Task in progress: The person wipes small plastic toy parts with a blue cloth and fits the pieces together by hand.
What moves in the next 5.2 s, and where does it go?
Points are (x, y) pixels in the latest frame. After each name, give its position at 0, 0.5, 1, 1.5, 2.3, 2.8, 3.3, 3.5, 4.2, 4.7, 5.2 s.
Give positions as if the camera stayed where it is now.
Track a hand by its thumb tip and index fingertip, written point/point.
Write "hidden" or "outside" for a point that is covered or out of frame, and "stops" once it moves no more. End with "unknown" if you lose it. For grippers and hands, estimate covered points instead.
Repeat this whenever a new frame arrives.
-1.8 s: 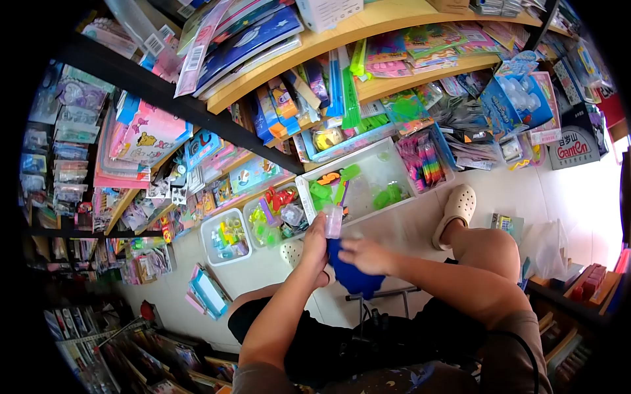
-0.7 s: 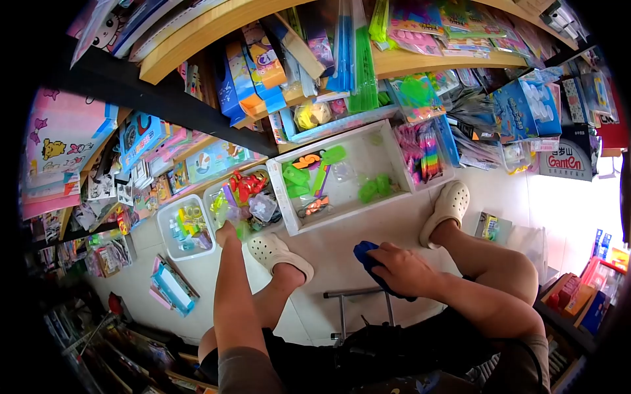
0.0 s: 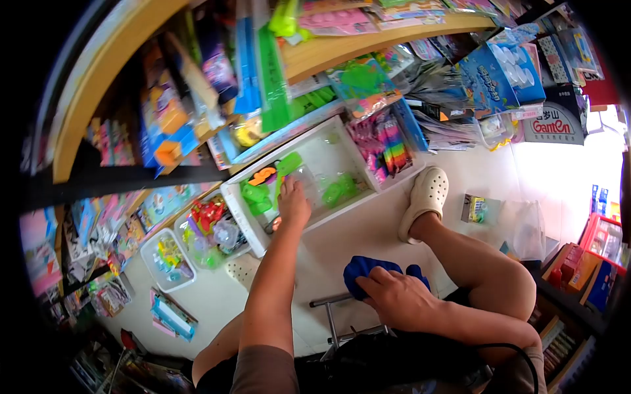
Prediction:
blue cloth: (369, 272) (392, 256) (393, 249) (373, 244) (359, 248) (369, 257) (362, 271) (374, 261) (354, 312) (334, 304) (337, 303)
small clear plastic box with purple pieces: (305, 179) (301, 174) (336, 216) (305, 289) (295, 269) (301, 270) (323, 282) (332, 292) (304, 297) (283, 262) (284, 265)
left hand: (306, 200)/(300, 184) (309, 183)/(296, 173) (316, 220)/(346, 206) (268, 311)/(311, 268) (306, 296)/(280, 247) (323, 293)/(274, 264) (339, 302)/(306, 270) (341, 315)/(306, 294) (329, 312)/(281, 290) (281, 281)/(287, 247) (286, 268)/(292, 252)
right hand: (369, 303)/(363, 282) (398, 289)/(384, 266) (389, 248)/(400, 224) (372, 216)/(385, 202) (367, 208)/(360, 199) (361, 223)/(361, 203) (348, 249)/(355, 234) (365, 232)/(370, 217) (322, 275)/(301, 259) (311, 274)/(311, 261) (312, 285)/(320, 265)

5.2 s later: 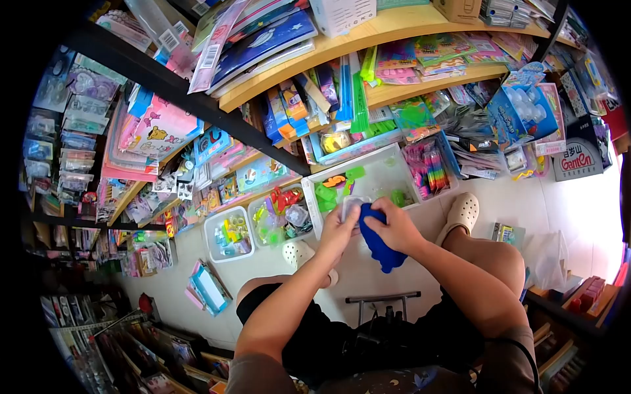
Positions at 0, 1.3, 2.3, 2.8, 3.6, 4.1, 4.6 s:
blue cloth: (380, 241) (382, 243) (433, 217) (436, 208) (404, 219) (393, 234) (383, 232)
small clear plastic box with purple pieces: (351, 210) (293, 215) stops
clear round plastic toy case: hidden (382, 179) (394, 164) hidden hidden (368, 203) (260, 223)
left hand: (353, 206)/(357, 204) (289, 212)/(279, 221) (382, 190)/(379, 181) (428, 205)/(443, 206) (408, 233)/(407, 215) (358, 213)/(358, 204) (261, 228)/(256, 230)
right hand: (366, 222)/(374, 212) (382, 248)/(383, 237) (425, 229)/(428, 221) (437, 198)/(444, 193) (400, 227)/(400, 211) (384, 208)/(391, 198) (373, 216)/(379, 204)

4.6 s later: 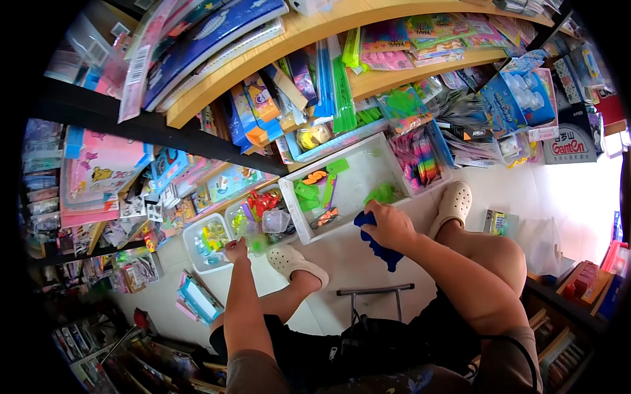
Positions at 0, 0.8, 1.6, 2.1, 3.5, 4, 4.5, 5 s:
blue cloth: (379, 244) (388, 239) (440, 224) (436, 221) (372, 294) (349, 287) (361, 282) (369, 279)
small clear greenish toy capsule: (375, 151) (375, 151) (368, 153) hidden (344, 278) (321, 256) (246, 214) hidden
left hand: (242, 237)/(236, 239) (329, 183)/(324, 171) (378, 166)/(373, 152) (418, 212)/(433, 213) (348, 275)/(339, 259) (322, 255)/(323, 249) (255, 219)/(252, 209) (255, 220)/(253, 209)
right hand: (366, 227)/(371, 212) (390, 250)/(392, 233) (445, 238)/(443, 223) (432, 234)/(442, 221) (348, 267)/(344, 268) (326, 257)/(327, 263) (347, 262)/(356, 254) (358, 261)/(365, 255)

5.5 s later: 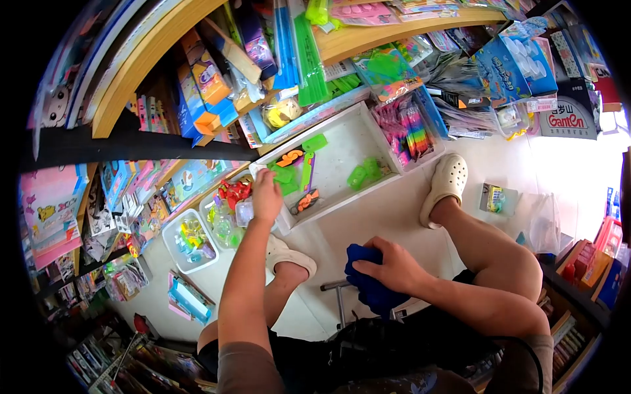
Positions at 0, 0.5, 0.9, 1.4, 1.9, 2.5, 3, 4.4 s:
blue cloth: (372, 283) (383, 258) (387, 261) (384, 249) (401, 237) (385, 288) (372, 277) (358, 281)
green plastic toy: (289, 187) (290, 175) (290, 183) (366, 218) (383, 242) (352, 228) (337, 243) (230, 239)
left hand: (276, 184)/(274, 174) (291, 172)/(278, 168) (300, 183)/(295, 184) (360, 209)/(375, 203) (385, 233)/(391, 215) (345, 229)/(358, 220) (325, 237)/(339, 228) (251, 191)/(239, 184)
right hand: (358, 265)/(368, 251) (376, 249)/(384, 241) (376, 246)/(385, 234) (377, 237)/(385, 215) (396, 200)/(406, 194) (363, 261)/(359, 254) (351, 258)/(345, 248) (346, 268)/(347, 258)

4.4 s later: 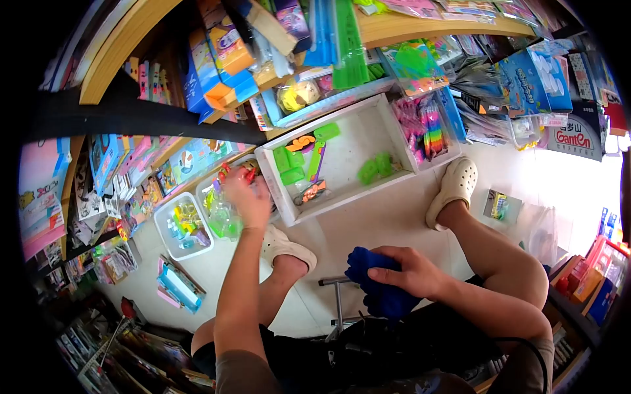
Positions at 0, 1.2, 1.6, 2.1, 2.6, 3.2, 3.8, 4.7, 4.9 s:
blue cloth: (380, 286) (414, 238) (418, 231) (396, 285) (370, 288) (369, 276) (404, 269) (422, 247) (405, 242)
green plastic toy: (293, 175) (358, 201) (407, 249) (360, 230) (218, 248) (213, 230) stops
green plastic flip-open toy: (295, 160) (295, 160) (295, 160) (295, 160) (295, 160) (295, 160) (295, 160) (321, 183) (390, 209)
left hand: (259, 178)/(246, 170) (349, 188)/(363, 184) (405, 237)/(415, 218) (351, 222)/(352, 217) (217, 248)/(215, 249) (210, 237)/(210, 238) (305, 166)/(292, 159) (316, 186)/(320, 180) (395, 230)/(387, 197)
right hand: (370, 273)/(367, 260) (411, 220)/(414, 204) (416, 203)/(424, 192) (377, 260)/(367, 253) (345, 277)/(348, 266) (357, 263)/(359, 257) (400, 263)/(392, 259) (418, 225)/(416, 221) (405, 233)/(418, 205)

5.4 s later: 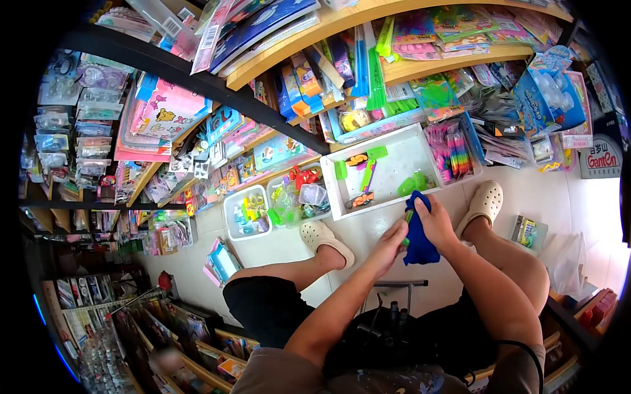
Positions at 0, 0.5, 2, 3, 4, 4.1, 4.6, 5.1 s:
blue cloth: (419, 232) (400, 233) (390, 267) (374, 230) (385, 211) (386, 211) (377, 209) (362, 221)
green plastic flip-open toy: (406, 229) (385, 225) (334, 223) (342, 198) (310, 176) stops
left hand: (404, 224)/(409, 216) (372, 213)/(373, 211) (322, 215)/(332, 214) (342, 207)/(336, 194) (290, 156)/(305, 144) stops
right hand: (417, 200)/(419, 199) (393, 198)/(385, 202) (366, 256)/(362, 242) (355, 209)/(358, 189) (377, 195)/(376, 187) (377, 188)/(377, 183) (376, 192)/(376, 185) (354, 207)/(358, 191)

